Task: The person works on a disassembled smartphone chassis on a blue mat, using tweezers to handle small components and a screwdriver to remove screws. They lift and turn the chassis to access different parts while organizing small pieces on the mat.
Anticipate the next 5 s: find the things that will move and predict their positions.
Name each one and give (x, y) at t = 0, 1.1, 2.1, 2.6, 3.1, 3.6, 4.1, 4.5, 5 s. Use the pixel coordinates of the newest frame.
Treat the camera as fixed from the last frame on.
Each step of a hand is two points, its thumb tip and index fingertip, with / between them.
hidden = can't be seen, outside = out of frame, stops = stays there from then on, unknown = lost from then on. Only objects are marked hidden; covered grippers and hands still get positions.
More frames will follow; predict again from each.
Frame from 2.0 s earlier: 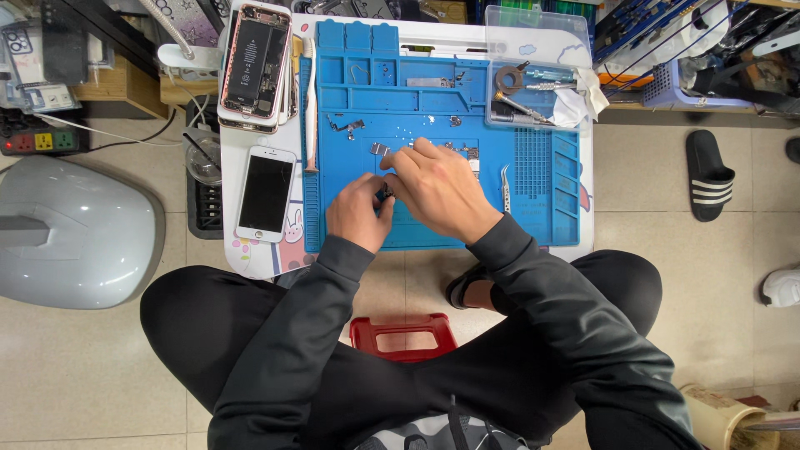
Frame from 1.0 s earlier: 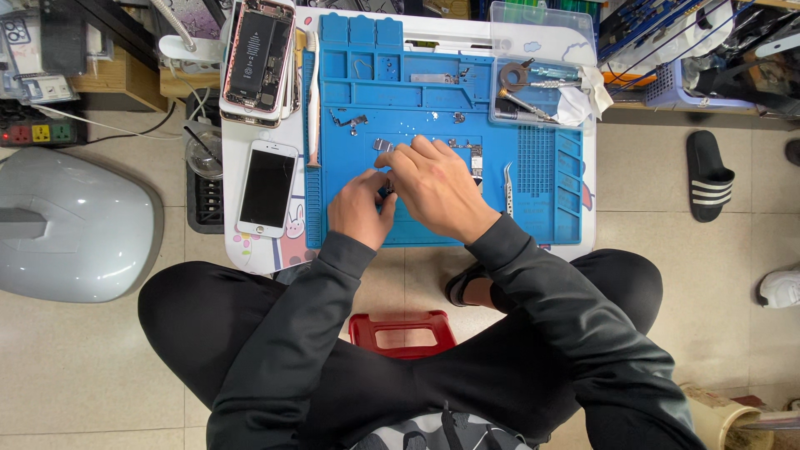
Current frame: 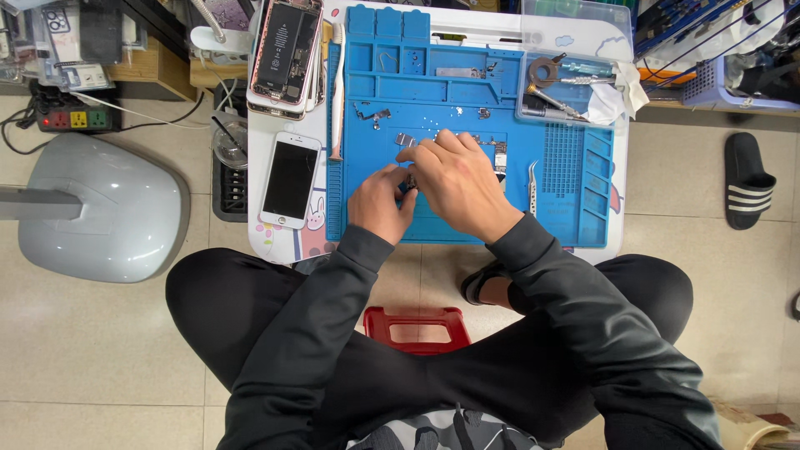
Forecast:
silver smartphone chassis: (408, 185) (418, 176) (444, 164) (465, 166) (461, 175) (468, 169) stops
silver precision screwdriver: hidden (418, 172) (485, 154) (562, 167) (532, 190) (536, 193) stops
left hand: (413, 189)/(410, 178) (405, 188)/(410, 177) (405, 171)/(404, 157) (409, 158)/(422, 155) (422, 176)/(413, 133) (428, 177)/(425, 135) (427, 177)/(425, 138) (427, 182)/(423, 145) (424, 176)/(421, 141)
right hand: (412, 164)/(406, 157) (417, 165)/(408, 150) (486, 134)/(487, 127) (534, 150)/(523, 138) (482, 180)/(480, 175) (491, 175)/(486, 179) (487, 178)/(482, 185) (483, 183)/(480, 186) (489, 178)/(486, 181)

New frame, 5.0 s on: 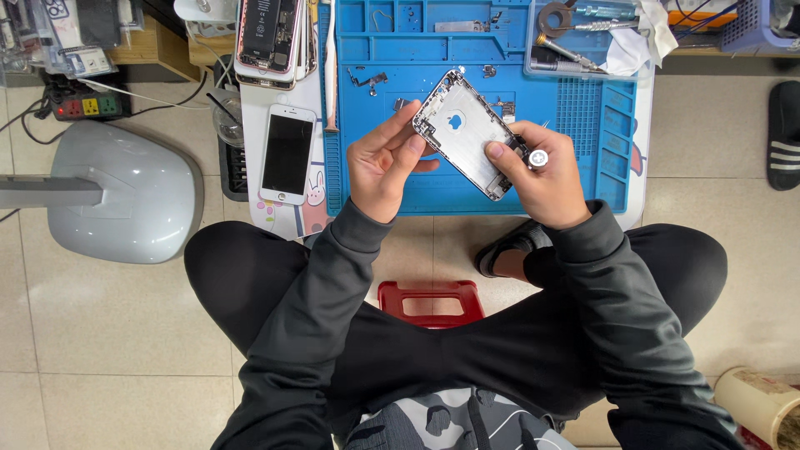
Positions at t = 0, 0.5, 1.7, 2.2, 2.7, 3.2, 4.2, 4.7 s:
silver smartphone chassis: (469, 134) (465, 137) (432, 158) (430, 171) (423, 160) stops
silver precision screwdriver: (536, 159) (525, 187) (625, 52) (597, 51) (584, 56) stops
left hand: (421, 142)/(416, 105) (415, 138)/(410, 104) (428, 133)/(437, 123) (435, 199)/(421, 152) (417, 138)/(411, 105) (345, 92)/(357, 77) (353, 74)/(343, 75) (343, 73)/(355, 88)
right hand: (492, 141)/(489, 145) (493, 150)/(493, 150) (608, 51)/(616, 31) (592, 48)/(593, 37) (561, 125)/(559, 126) outside (574, 205)/(592, 218) (661, 137)/(660, 147)

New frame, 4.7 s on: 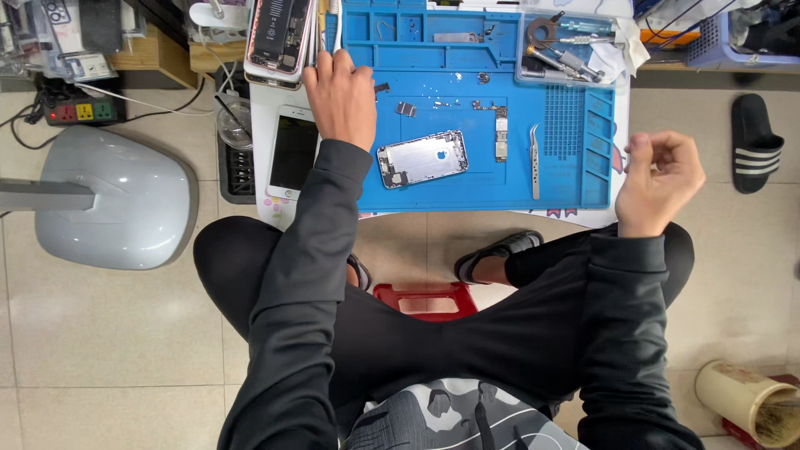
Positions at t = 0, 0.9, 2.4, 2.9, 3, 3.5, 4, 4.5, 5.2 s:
curved metal tweezers: (535, 162) (582, 131) (493, 157) (489, 159) (488, 160) (488, 155) (484, 159) stops
left hand: (352, 77)/(362, 91) (405, 70)/(399, 71) (459, 158)/(463, 154) (458, 160)/(462, 157) (458, 159)/(462, 157) (459, 163)/(464, 155) (456, 159)/(460, 154) (459, 161)/(462, 156) (452, 164)/(455, 161)
right hand: (642, 133)/(642, 142) (584, 120)/(582, 113) (471, 160)/(469, 158) (470, 165)/(466, 162) (471, 164)/(466, 163) (470, 158)/(466, 161) (470, 158)/(464, 158) (467, 158)/(465, 164) (473, 162)/(466, 158)

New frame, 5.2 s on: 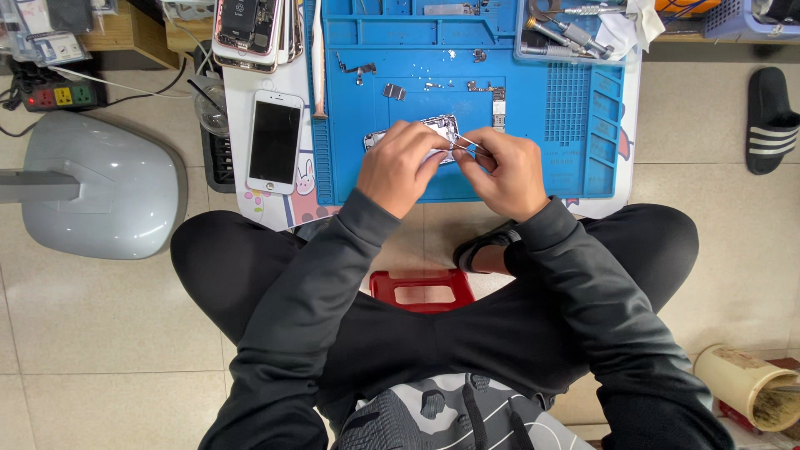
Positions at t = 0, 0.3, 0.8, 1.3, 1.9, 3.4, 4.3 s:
curved metal tweezers: (475, 149) (460, 150) (450, 154) (441, 156) (443, 160) (510, 123) (574, 146)
left hand: (444, 152)/(446, 149) (416, 178)/(419, 144) (413, 171)/(424, 122) (412, 171)/(422, 127) (412, 173)/(431, 129) (419, 162)/(434, 124) (344, 74)/(361, 64)
right hand: (466, 150)/(459, 146) (456, 156)/(451, 153) (451, 160)/(448, 155) (454, 163)/(448, 157) (455, 167)/(450, 155) (498, 127)/(501, 117) (563, 133)/(575, 133)

